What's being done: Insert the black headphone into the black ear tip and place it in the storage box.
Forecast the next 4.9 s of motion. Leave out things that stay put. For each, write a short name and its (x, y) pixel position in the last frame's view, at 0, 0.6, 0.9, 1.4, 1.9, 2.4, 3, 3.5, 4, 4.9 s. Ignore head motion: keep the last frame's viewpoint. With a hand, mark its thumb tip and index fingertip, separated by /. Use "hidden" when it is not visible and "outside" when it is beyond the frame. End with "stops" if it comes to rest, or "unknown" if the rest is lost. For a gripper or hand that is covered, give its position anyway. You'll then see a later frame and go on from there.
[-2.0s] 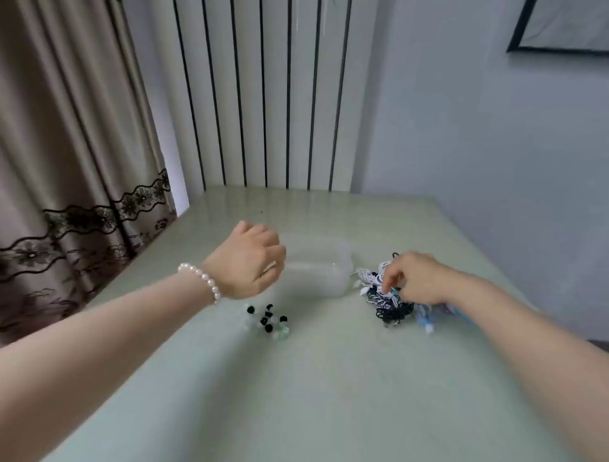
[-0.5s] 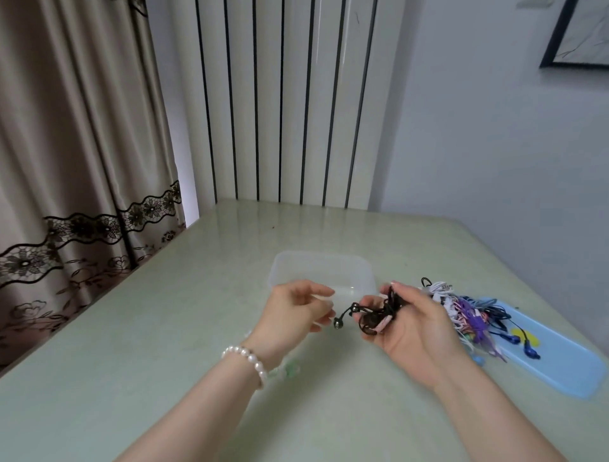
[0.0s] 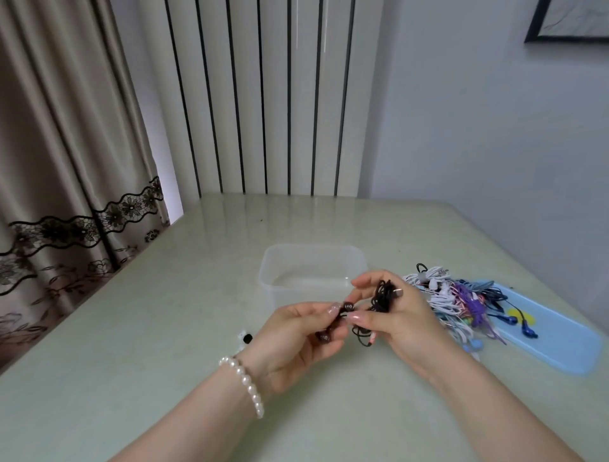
black earphones: (377, 305) (373, 312) (369, 321) (376, 317) (375, 320) (376, 318) (377, 315) (380, 316) (361, 349) (360, 371)
black ear tip: hidden (331, 307) (334, 316) (334, 313) (336, 317) (338, 318) (342, 305) (351, 305) (347, 333) (341, 363)
left hand: (340, 314)/(351, 315) (329, 315)/(340, 303) (332, 323)/(339, 315) (335, 321)/(345, 319) (335, 323)/(346, 322) (336, 327)/(348, 325) (334, 317)/(350, 314) (334, 328)/(342, 316) (325, 319)/(325, 322) (260, 332)/(267, 328)
right hand: (346, 323)/(351, 286) (345, 308)/(349, 305) (344, 324)/(343, 309) (346, 315)/(347, 302) (341, 318)/(347, 309) (340, 317)/(345, 308) (346, 307)/(350, 298) (356, 303)/(361, 294) (347, 324)/(350, 300) (332, 324)/(331, 311)

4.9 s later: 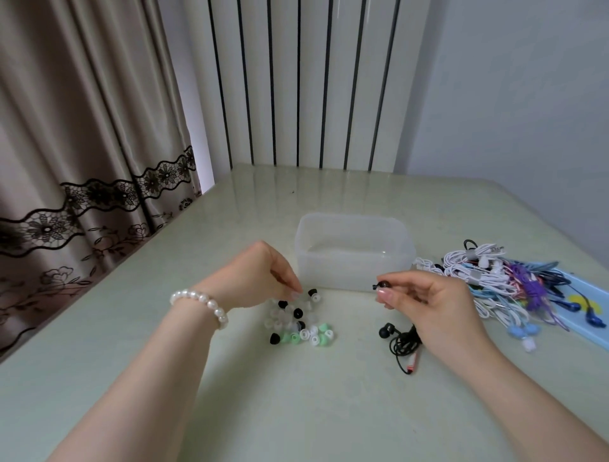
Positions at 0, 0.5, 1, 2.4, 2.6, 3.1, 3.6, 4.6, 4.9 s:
black ear tip: (383, 333) (383, 333) (384, 333) (374, 364) (373, 367) (371, 368) (371, 368) (370, 368) (367, 360)
black ear tip: hidden hidden hidden (376, 292) (376, 293) (376, 291) (380, 292) (385, 286) (389, 279)
left hand: (297, 297)/(304, 294) (312, 281)/(307, 294) (309, 286)/(309, 295) (372, 297)/(378, 287) (372, 298)/(374, 290) (371, 297)/(373, 290) (378, 300)/(380, 294) (377, 292)/(380, 288) (380, 291)/(385, 285)
right hand: (374, 294)/(375, 280) (373, 291)/(373, 279) (374, 290)/(374, 280) (382, 296)/(384, 278) (379, 298)/(381, 280) (379, 298)/(381, 283) (377, 300)/(381, 290) (381, 291)/(391, 281) (388, 285)/(389, 282)

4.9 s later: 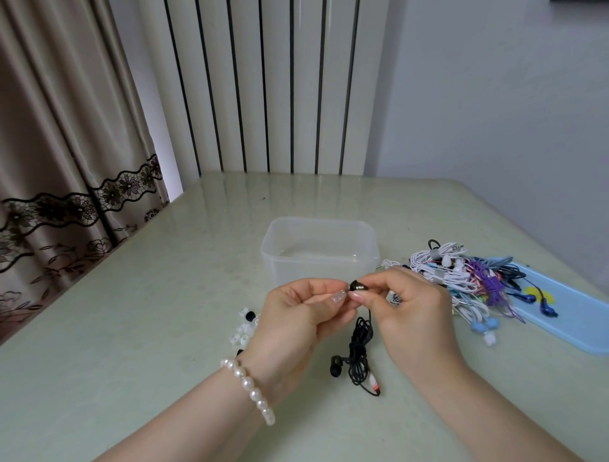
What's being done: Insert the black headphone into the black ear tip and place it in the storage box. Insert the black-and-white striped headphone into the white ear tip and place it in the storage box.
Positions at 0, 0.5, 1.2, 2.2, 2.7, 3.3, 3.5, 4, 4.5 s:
black earphones: (359, 350) (359, 352) (366, 343) (348, 346) (358, 210) (337, 268) stops
black ear tip: (335, 371) (334, 374) (382, 375) (363, 399) (366, 248) hidden hidden hidden hidden
black ear tip: (353, 286) (357, 289) (352, 289) (333, 295) (345, 158) hidden hidden hidden hidden
black-and-white striped earphones: hidden hidden hidden (410, 310) (410, 310) (410, 310) (418, 322) (400, 290) (389, 343)
left hand: (345, 299)/(350, 292) (345, 299)/(354, 292) (352, 304)/(354, 303) (325, 297)/(325, 293) (300, 255)/(302, 243) (297, 267)/(309, 243) (302, 269)/(313, 244) (326, 283)/(333, 279) (309, 286)/(315, 286)
right hand: (353, 291)/(354, 289) (356, 293)/(359, 284) (361, 297)/(346, 288) (330, 365)/(341, 301) (341, 216)/(360, 189) (365, 231)/(376, 234) (390, 297)/(416, 283) (394, 293)/(377, 263) (363, 316)/(380, 308)

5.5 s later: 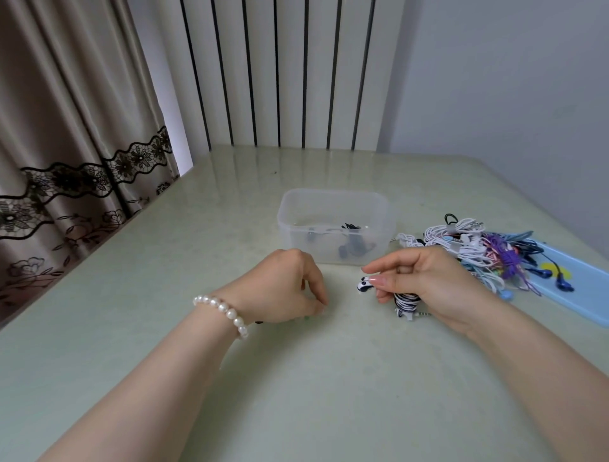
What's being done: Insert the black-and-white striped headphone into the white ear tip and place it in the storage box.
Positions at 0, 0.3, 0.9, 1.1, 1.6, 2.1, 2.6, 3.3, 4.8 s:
black-and-white striped earphones: (404, 300) (402, 285) (411, 288) (416, 284) (390, 287) (400, 287) (402, 292) (400, 281) (405, 300)
white ear tip: hidden (355, 270) (356, 266) (354, 260) (356, 260) (360, 264) (364, 263) (370, 253) (367, 261)
left hand: (325, 307)/(328, 306) (353, 274)/(353, 272) (357, 272)/(358, 267) (353, 264)/(356, 263) (352, 265)/(361, 261) (355, 266)/(365, 265) (357, 268)/(372, 266) (363, 266)/(383, 261) (384, 268)/(363, 262)
right hand: (369, 285)/(362, 273) (381, 268)/(368, 257) (372, 265)/(361, 257) (378, 259)/(370, 249) (374, 259)/(371, 245) (366, 263)/(362, 245) (368, 261)/(366, 254) (373, 251)/(374, 247) (375, 270)/(361, 271)

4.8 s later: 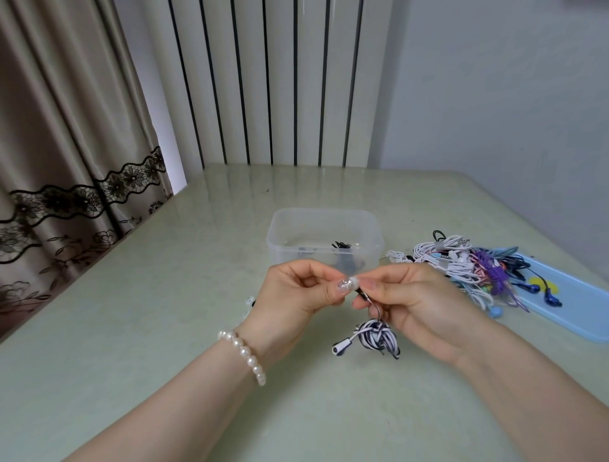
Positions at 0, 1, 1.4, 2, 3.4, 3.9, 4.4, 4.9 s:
black-and-white striped earphones: (375, 334) (387, 304) (374, 330) (374, 321) (374, 317) (374, 318) (370, 328) (371, 330)
white ear tip: (352, 283) (382, 262) (372, 284) (357, 320) (360, 323) (356, 324) (355, 332) (355, 332)
left hand: (369, 291)/(349, 283) (360, 311)/(372, 293) (356, 319)/(349, 294) (308, 270)/(309, 271) (341, 294)/(352, 288) (341, 289)/(342, 290) (345, 292)/(350, 291) (343, 294)/(344, 285)
right hand: (361, 292)/(347, 293) (380, 264)/(381, 255) (363, 297)/(362, 309) (352, 288)/(352, 267) (357, 284)/(353, 274) (353, 285)/(349, 275) (355, 289)/(348, 283) (354, 288)/(349, 284)

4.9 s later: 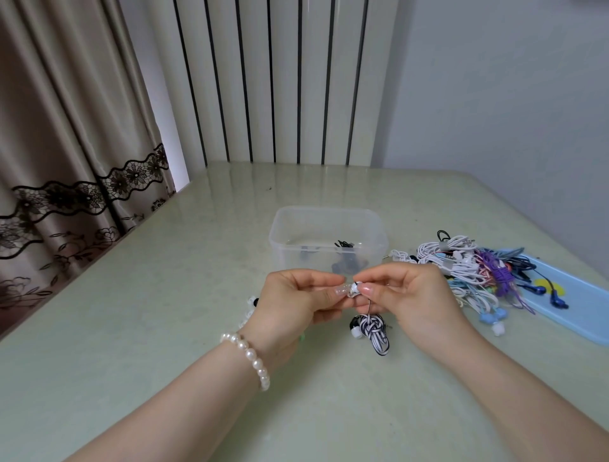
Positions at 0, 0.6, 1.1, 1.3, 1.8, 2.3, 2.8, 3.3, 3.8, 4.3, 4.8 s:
black-and-white striped earphones: (373, 331) (377, 332) (372, 320) (368, 318) (374, 316) (372, 325) (368, 337) (367, 330) (363, 318) (370, 336) (358, 334)
white ear tip: (348, 290) (354, 292) (354, 281) (355, 275) (360, 270) (356, 276) (357, 289) (356, 278) (362, 270) (357, 285) (350, 284)
left hand: (345, 293)/(347, 284) (348, 298)/(354, 291) (354, 294)/(351, 281) (353, 287)/(351, 277) (350, 281)/(357, 270) (355, 288)/(351, 284) (354, 280)/(350, 279) (363, 282)/(366, 268) (353, 279)/(366, 271) (355, 293)/(356, 289) (350, 290)/(348, 283)
right hand: (356, 288)/(351, 284) (360, 291)/(355, 287) (362, 281)/(348, 281) (365, 276)/(351, 271) (364, 272)/(364, 263) (360, 281)/(353, 270) (358, 295)/(348, 291) (365, 287)/(355, 277) (374, 277)/(360, 269) (366, 292)/(351, 285) (358, 291)/(349, 281)

